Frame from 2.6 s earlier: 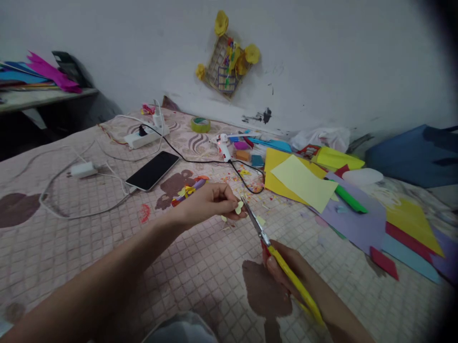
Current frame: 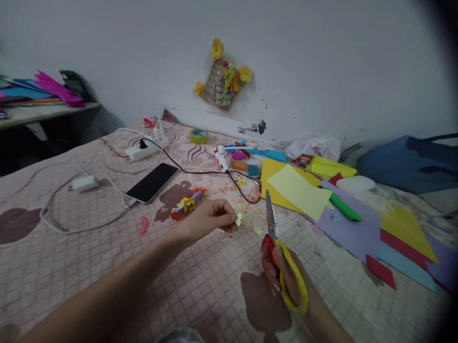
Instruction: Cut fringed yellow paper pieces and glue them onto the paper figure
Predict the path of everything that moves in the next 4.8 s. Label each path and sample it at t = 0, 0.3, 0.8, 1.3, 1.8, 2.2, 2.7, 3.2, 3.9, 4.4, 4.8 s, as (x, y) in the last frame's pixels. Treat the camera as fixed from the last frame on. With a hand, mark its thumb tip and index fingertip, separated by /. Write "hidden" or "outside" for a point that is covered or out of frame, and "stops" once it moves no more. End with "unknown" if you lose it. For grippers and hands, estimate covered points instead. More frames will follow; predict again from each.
yellow and red handled scissors: (278, 244) (278, 243) (288, 238) (293, 233) (295, 232) (282, 231) (275, 228) (286, 228) (260, 252) stops
small pale yellow paper piece: (239, 219) (238, 215) (224, 225) (223, 227) stops
small pale yellow paper piece: (258, 231) (258, 231) (258, 231) (258, 231) (254, 234) (251, 236) (249, 239) (247, 230) (238, 208) stops
left hand: (241, 218)/(234, 220) (238, 216)/(233, 218) (220, 223)/(219, 227) (229, 225)/(232, 227) (258, 227)/(260, 231) (255, 238)/(251, 234) (250, 243)/(248, 242) (249, 229)/(244, 235) (239, 208)/(235, 213) stops
right hand: (271, 245)/(265, 261) (270, 246)/(268, 264) (279, 240)/(275, 252) (281, 235)/(286, 252) (282, 234)/(288, 253) (261, 242)/(267, 239) (254, 240)/(261, 238) (263, 235)/(269, 238) (249, 261)/(257, 270) stops

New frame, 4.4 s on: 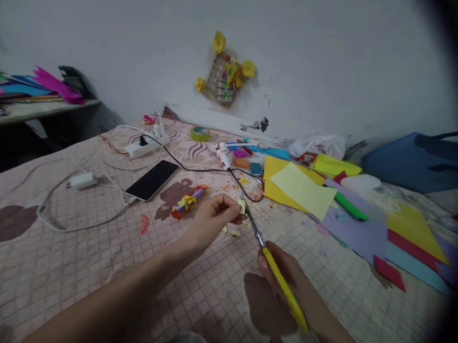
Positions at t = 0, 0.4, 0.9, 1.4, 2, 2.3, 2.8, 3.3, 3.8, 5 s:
yellow and red handled scissors: (266, 251) (266, 251) (266, 251) (266, 251) (266, 249) (268, 251) (266, 251) (264, 251) (262, 251) (280, 240)
small pale yellow paper piece: (242, 206) (242, 206) (242, 206) (241, 205) (240, 203) (242, 206) (242, 206) (241, 205) (240, 205) (260, 232)
left hand: (243, 207)/(238, 211) (243, 207)/(238, 211) (243, 206)/(238, 211) (242, 204)/(238, 209) (239, 202)/(235, 207) (242, 205)/(237, 211) (244, 207)/(239, 212) (242, 206)/(238, 211) (242, 205)/(239, 211) (260, 233)/(254, 233)
right hand: (255, 260)/(266, 273) (255, 260)/(265, 271) (256, 260)/(267, 272) (257, 261)/(265, 273) (255, 260)/(267, 272) (259, 258)/(264, 273) (254, 262)/(262, 274) (254, 259)/(262, 275) (252, 260)/(261, 275) (268, 246)/(263, 266)

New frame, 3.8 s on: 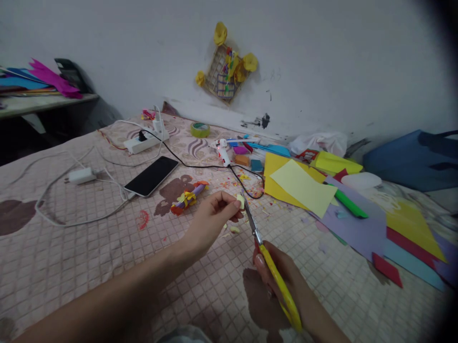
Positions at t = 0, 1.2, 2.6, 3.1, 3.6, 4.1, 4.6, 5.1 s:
yellow and red handled scissors: (262, 248) (280, 237) (285, 238) (265, 250) stops
small pale yellow paper piece: (240, 201) (260, 228) (254, 220) (243, 203) stops
left hand: (242, 202)/(239, 208) (260, 229)/(254, 229) (254, 219)/(248, 225) (245, 203)/(239, 208) stops
right hand: (251, 256)/(260, 271) (268, 242)/(262, 262) (274, 239)/(265, 253) (254, 256)/(261, 270) (253, 256)/(261, 271) (252, 259)/(262, 271) (253, 259)/(262, 271) (250, 264)/(260, 271)

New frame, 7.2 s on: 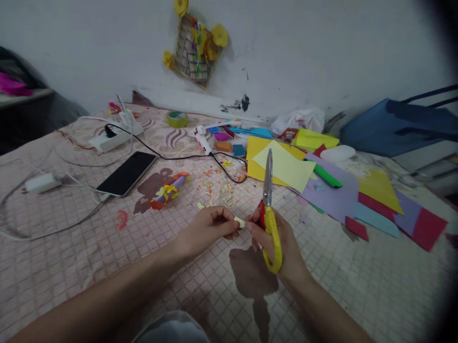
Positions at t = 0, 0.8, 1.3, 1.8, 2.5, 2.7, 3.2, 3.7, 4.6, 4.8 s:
yellow and red handled scissors: (269, 210) (245, 230) stops
small pale yellow paper piece: (240, 222) (217, 188) stops
left hand: (244, 224)/(237, 228) (219, 188)/(214, 193) (219, 189)/(215, 194) (218, 188)/(215, 193) (218, 190)/(214, 193) (217, 189)/(214, 192) stops
right hand: (244, 223)/(252, 222) (234, 238)/(240, 245) (235, 243)/(245, 246) (235, 241)/(244, 246) (237, 244)/(246, 248) (238, 243)/(247, 247) (236, 243)/(246, 249) stops

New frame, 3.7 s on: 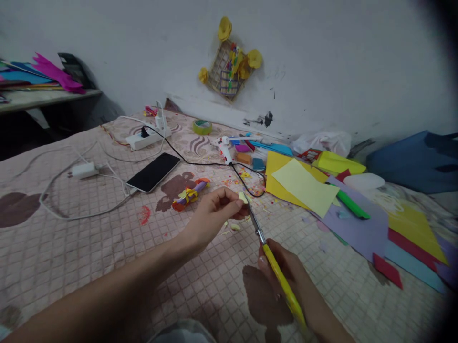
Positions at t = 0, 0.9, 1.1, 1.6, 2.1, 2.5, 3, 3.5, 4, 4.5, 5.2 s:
small pale yellow paper piece: (243, 197) (242, 198) (241, 199) (242, 201) (241, 201) (240, 201) (241, 204) (240, 204) (239, 206) (238, 209) (237, 211)

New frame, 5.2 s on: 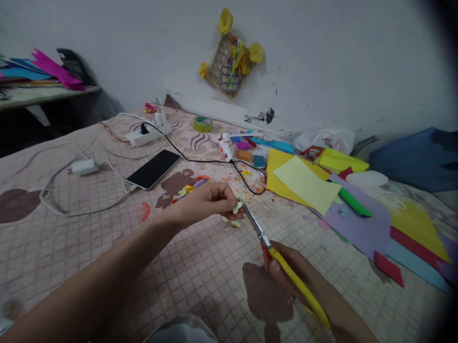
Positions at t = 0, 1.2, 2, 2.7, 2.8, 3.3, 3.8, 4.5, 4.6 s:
yellow and red handled scissors: (273, 251) (286, 231) (284, 227) (265, 244) stops
small pale yellow paper piece: (237, 208) (255, 222) (258, 235) (241, 199) stops
left hand: (242, 205)/(234, 207) (257, 219)/(250, 224) (265, 240)/(258, 237) (246, 199)/(241, 204) (245, 197)/(240, 203) stops
right hand: (261, 260)/(271, 273) (260, 242)/(266, 242) (262, 240)/(268, 237) (252, 247)/(256, 261) (250, 247)/(254, 261) (247, 253)/(250, 259) (246, 253)/(255, 261) stops

